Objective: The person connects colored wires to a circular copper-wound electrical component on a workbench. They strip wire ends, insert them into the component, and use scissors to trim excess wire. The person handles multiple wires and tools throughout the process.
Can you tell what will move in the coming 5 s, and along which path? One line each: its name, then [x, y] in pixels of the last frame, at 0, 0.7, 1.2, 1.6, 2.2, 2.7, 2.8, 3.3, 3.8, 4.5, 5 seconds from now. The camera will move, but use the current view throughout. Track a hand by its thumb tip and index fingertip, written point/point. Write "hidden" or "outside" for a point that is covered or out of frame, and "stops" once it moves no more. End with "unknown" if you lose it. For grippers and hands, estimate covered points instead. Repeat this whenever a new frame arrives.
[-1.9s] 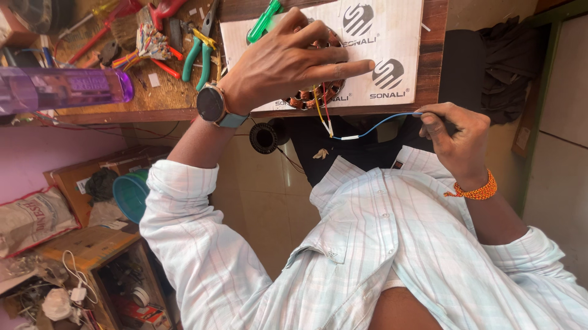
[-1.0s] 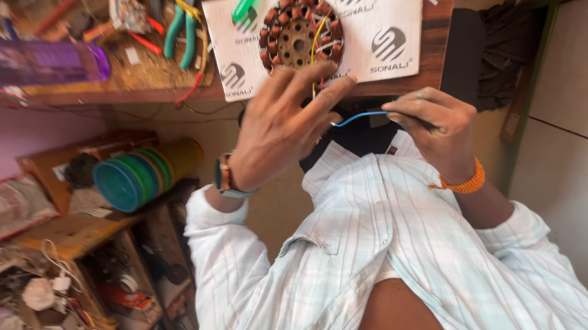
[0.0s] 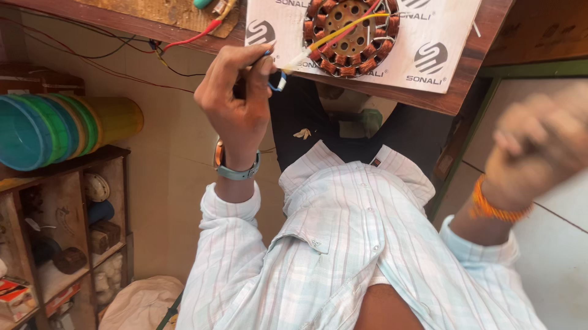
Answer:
blue wire with white sleeve: [275, 87] [280, 102] [351, 50] [355, 87] [357, 94] hidden hidden hidden hidden hidden hidden
yellow and red sleeved wire pair: [335, 34] [319, 40] [361, 15] [369, 4] [369, 8] [369, 9] [370, 9] [367, 15] [371, 13] [363, 14] [367, 11]
left hand: [266, 56]/[265, 51] [271, 74]/[269, 69] [372, 44]/[372, 33] [381, 26]/[381, 12] [388, 34]/[390, 20] [396, 45]/[394, 30] [395, 45]/[395, 31] [395, 47]/[396, 33] [396, 49]/[392, 40] [384, 46]/[396, 36] [386, 45]/[394, 36]
right hand: [556, 127]/[537, 136] [400, 28]/[403, 23] [434, 23]/[433, 31] [414, 49]/[420, 46] [405, 48]/[406, 38] [425, 43]/[437, 39] [423, 43]/[437, 38] [427, 37]/[440, 33] [408, 10]/[418, 4] [399, 56]/[405, 52] [402, 61]/[406, 55]

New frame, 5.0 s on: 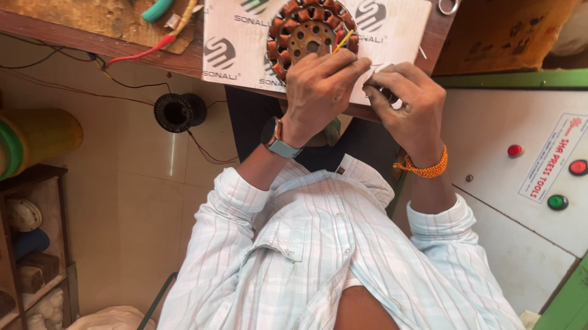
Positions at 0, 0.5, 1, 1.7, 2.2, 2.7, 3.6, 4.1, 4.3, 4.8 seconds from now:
blue wire with white sleeve: hidden hidden hidden [337, 93] [339, 87] [337, 91] [340, 114] stops
yellow and red sleeved wire pair: [343, 41] [341, 45] [343, 45] [347, 39] [348, 35] [343, 37] [345, 35] [346, 32] stops
left hand: [357, 71]/[364, 63] [358, 77]/[362, 70] [358, 77]/[363, 68] [357, 72]/[366, 62] [360, 66]/[367, 54] [355, 70]/[361, 61] [363, 59]/[360, 55] [363, 57]/[365, 46] stops
right hand: [371, 85]/[375, 81] [376, 72]/[383, 69] [373, 62]/[379, 57] [375, 64]/[382, 56] [371, 66]/[375, 59] [371, 65]/[376, 62] [395, 52]/[383, 44] [376, 65]/[375, 42] [381, 63]/[376, 45] [384, 64]/[374, 54]

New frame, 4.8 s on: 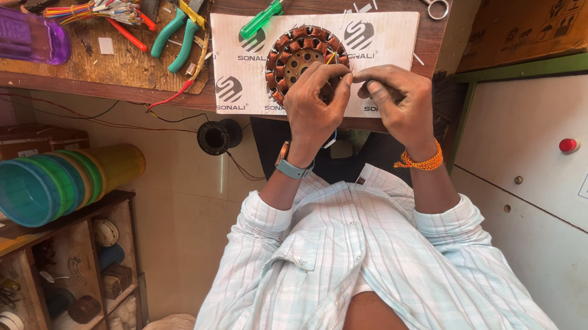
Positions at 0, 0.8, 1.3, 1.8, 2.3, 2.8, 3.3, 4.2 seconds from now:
blue wire with white sleeve: [335, 131] [329, 141] [329, 143] [328, 143] [325, 146] hidden hidden hidden
left hand: [348, 78]/[346, 72] [352, 83]/[351, 74] [354, 84]/[353, 77] [352, 85]/[350, 76] [353, 87]/[352, 80] [352, 91]/[354, 81] [354, 91]/[354, 82] [349, 90]/[352, 81]
right hand: [370, 82]/[361, 74] [361, 80]/[372, 53] [371, 75]/[379, 52] [361, 81]/[366, 75] [360, 88]/[366, 78] [366, 92]/[370, 85] [365, 83]/[371, 80] [362, 81]/[367, 90]

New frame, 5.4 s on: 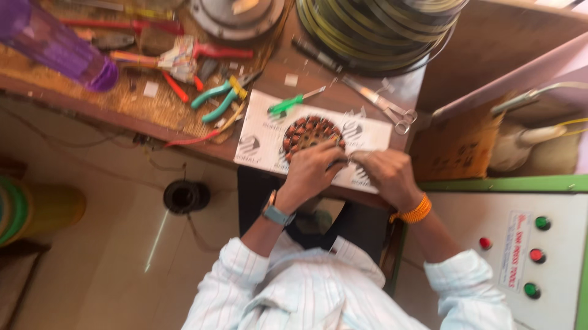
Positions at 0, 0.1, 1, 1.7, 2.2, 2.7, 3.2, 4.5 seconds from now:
blue wire with white sleeve: hidden hidden hidden hidden hidden [323, 200] [327, 172] hidden
yellow and red sleeved wire pair: [332, 137] [332, 136] hidden hidden hidden hidden [330, 148] [332, 151]
steel scissors: [381, 103] [381, 103] [381, 103] [381, 103] [381, 103] [388, 135] [418, 148] [353, 199]
left hand: [346, 166]/[344, 159] [344, 161]/[343, 156] [340, 160]/[336, 156] [339, 157]/[340, 153] [333, 166]/[335, 160] [344, 177]/[343, 165] [343, 167]/[345, 163] [343, 173]/[343, 169]
right hand: [360, 164]/[356, 157] [357, 160]/[356, 152] [348, 162]/[351, 155] [350, 155]/[352, 157] [391, 125]/[395, 130] [398, 144]/[405, 135] [416, 158]/[423, 138] [334, 235]/[347, 222]

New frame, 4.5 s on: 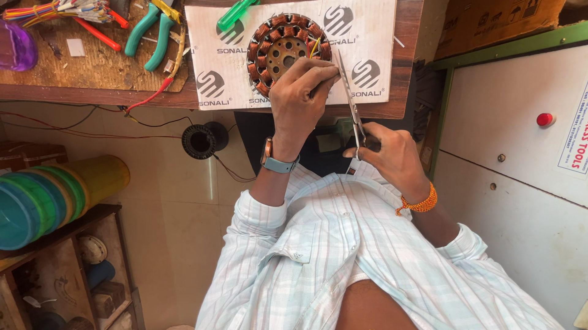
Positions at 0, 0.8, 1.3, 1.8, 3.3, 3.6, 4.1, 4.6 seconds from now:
blue wire with white sleeve: hidden hidden [313, 122] [313, 89] [316, 89] [323, 110] [325, 100] [325, 100]
yellow and red sleeved wire pair: [313, 49] [303, 51] [308, 50] [309, 50] hidden [298, 68] stops
steel scissors: [354, 110] [389, 103] [431, 95] [357, 109] [351, 107] [373, 109] [351, 82] [340, 100]
left hand: [336, 76]/[335, 71] [336, 76]/[336, 71] [336, 74]/[337, 51] [341, 77]/[341, 70] [337, 76]/[338, 69] [330, 72]/[324, 48] [317, 51]/[314, 39] [318, 49]/[312, 38]
right hand: [345, 155]/[359, 134] [367, 150]/[368, 130] [396, 142]/[401, 119] [345, 154]/[362, 128] [345, 149]/[364, 138] [361, 153]/[370, 127] [366, 126]/[379, 94] [345, 149]/[364, 121]

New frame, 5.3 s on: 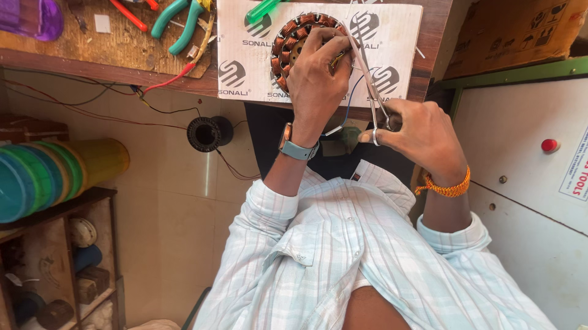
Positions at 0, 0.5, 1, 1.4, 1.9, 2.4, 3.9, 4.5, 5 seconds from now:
steel scissors: [369, 82] [372, 80] [372, 81] [377, 81] [400, 90] [385, 81] [360, 71] [443, 9] [421, 41]
left hand: [351, 52]/[349, 42] [353, 52]/[353, 43] [353, 53]/[354, 42] [354, 54]/[353, 45] [332, 47]/[320, 38] [340, 37]/[339, 28] [337, 44]/[338, 34] [338, 42]/[332, 32] [296, 108]/[294, 102]
right hand: [362, 138]/[382, 114] [365, 133]/[394, 121] [364, 135]/[388, 115] [372, 127]/[391, 121] [385, 148]/[383, 123] [372, 137]/[390, 114] [356, 126]/[383, 105] [420, 65]/[458, 38] [430, 65]/[436, 55]

